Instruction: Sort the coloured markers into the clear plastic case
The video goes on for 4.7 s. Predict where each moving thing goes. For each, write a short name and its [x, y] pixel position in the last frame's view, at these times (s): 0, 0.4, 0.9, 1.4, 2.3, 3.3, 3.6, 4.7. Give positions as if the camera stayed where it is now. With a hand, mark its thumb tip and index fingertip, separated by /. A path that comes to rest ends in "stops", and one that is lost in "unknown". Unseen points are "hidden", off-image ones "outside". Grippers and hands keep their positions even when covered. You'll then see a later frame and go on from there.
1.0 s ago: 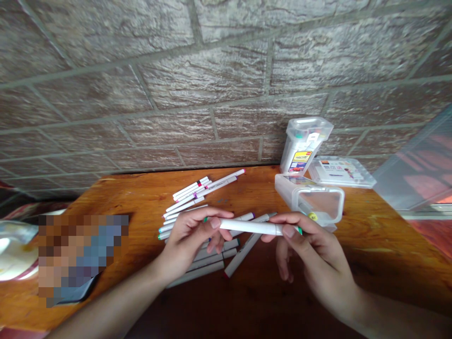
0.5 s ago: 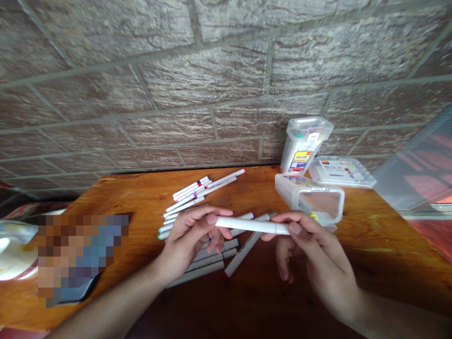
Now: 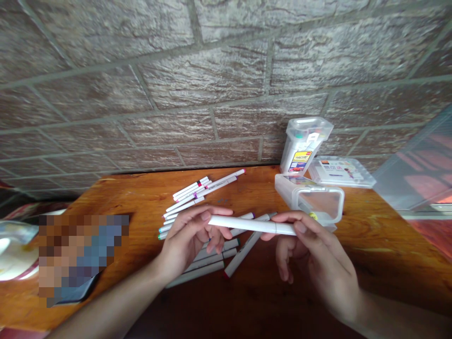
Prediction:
left hand: [214, 213]/[232, 212] [211, 211]/[231, 210] [210, 213]/[231, 211] [213, 213]/[231, 211] [232, 227]/[233, 223] stops
right hand: [294, 219]/[275, 222] [296, 219]/[276, 219] [297, 218]/[277, 220] [285, 226]/[272, 221] [272, 231]/[267, 225] stops

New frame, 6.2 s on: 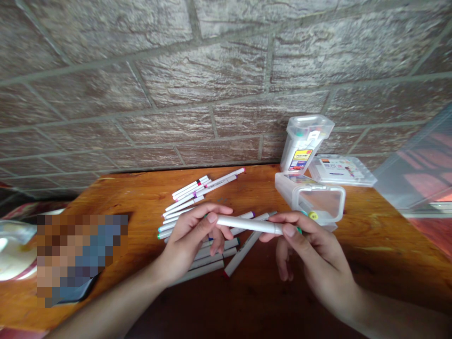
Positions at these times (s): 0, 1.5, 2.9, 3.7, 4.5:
left hand: [219, 214]/[231, 212] [210, 208]/[231, 210] [223, 218]/[233, 214] [232, 230]/[234, 223] [232, 228]/[235, 225]
right hand: [280, 222]/[268, 221] [296, 218]/[275, 219] [283, 220]/[268, 220] [270, 229]/[267, 227] [271, 230]/[266, 229]

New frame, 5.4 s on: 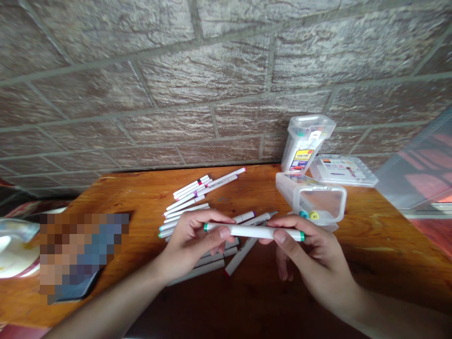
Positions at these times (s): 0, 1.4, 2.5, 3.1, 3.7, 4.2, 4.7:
left hand: [234, 230]/[237, 227] [230, 228]/[236, 222] [230, 227]/[237, 221] [225, 223]/[235, 219] [220, 219]/[235, 215] [218, 215]/[234, 214] [215, 213]/[233, 213]
right hand: [273, 229]/[268, 229] [275, 229]/[269, 227] [272, 231]/[269, 228] [276, 227]/[269, 226] [281, 226]/[270, 226] [286, 221]/[271, 222] [295, 222]/[276, 221]

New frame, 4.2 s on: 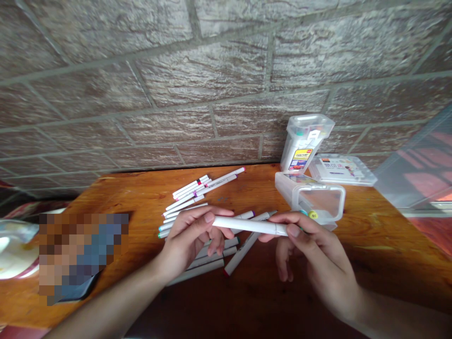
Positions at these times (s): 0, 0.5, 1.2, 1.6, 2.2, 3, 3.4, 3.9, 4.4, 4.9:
left hand: [217, 215]/[233, 213] [214, 213]/[232, 212] [211, 211]/[232, 212] [211, 210]/[232, 212] [210, 209]/[231, 213] [236, 228]/[235, 226] [234, 230]/[235, 224] [230, 221]/[238, 219] [221, 212]/[235, 215] [216, 210]/[234, 216]
right hand: [285, 220]/[270, 221] [294, 222]/[274, 220] [294, 221]/[275, 220] [295, 219]/[275, 220] [296, 217]/[276, 220] [273, 227]/[266, 226] [269, 232]/[266, 229] [278, 224]/[269, 225] [288, 220]/[270, 221] [294, 222]/[273, 221]

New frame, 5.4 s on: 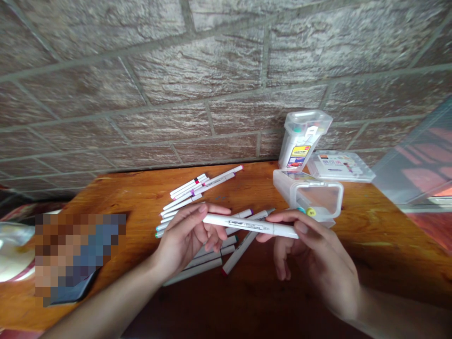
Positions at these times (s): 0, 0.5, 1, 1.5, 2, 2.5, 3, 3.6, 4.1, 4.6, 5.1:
left hand: [213, 207]/[230, 212] [217, 207]/[230, 214] [231, 220]/[232, 217] [233, 231]/[232, 218] [227, 225]/[232, 213] [229, 226]/[229, 222] [226, 224]/[229, 221] [219, 218]/[230, 215] [214, 213]/[229, 211] [212, 212]/[228, 211] [210, 209]/[227, 209]
right hand: [291, 219]/[270, 220] [285, 216]/[267, 219] [278, 218]/[265, 220] [260, 235]/[265, 226] [266, 233]/[265, 227] [264, 232]/[262, 227] [267, 228]/[262, 226] [272, 223]/[263, 223] [280, 221]/[266, 222] [285, 219]/[267, 220] [288, 219]/[268, 218]

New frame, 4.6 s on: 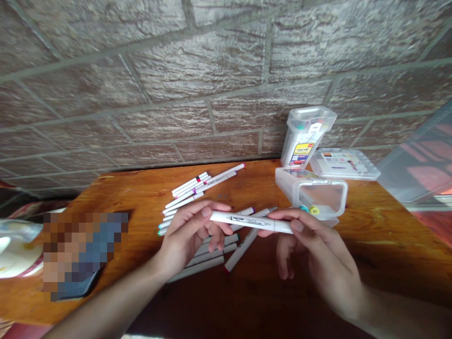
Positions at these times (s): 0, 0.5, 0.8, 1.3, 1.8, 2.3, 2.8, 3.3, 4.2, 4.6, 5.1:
white marker with green ends: [251, 222] [251, 221] [250, 221] [250, 220] [242, 222] [233, 227] [234, 233] [233, 233] [233, 237] [234, 236] [232, 245]
left hand: [214, 210]/[230, 209] [212, 207]/[228, 208] [209, 206]/[228, 207] [205, 204]/[227, 206] [203, 203]/[222, 205] [209, 215]/[222, 209] [221, 231]/[227, 219] [221, 230]/[227, 218] [229, 240]/[228, 227] [233, 242]/[231, 229] [244, 256]/[247, 242]
right hand: [287, 217]/[268, 219] [290, 217]/[269, 217] [292, 217]/[272, 217] [298, 217]/[274, 219] [278, 228]/[262, 223] [250, 250]/[242, 242] [251, 253]/[242, 253] [250, 252]/[242, 253] [251, 255]/[245, 254] [250, 251]/[243, 254] [253, 249]/[239, 236]

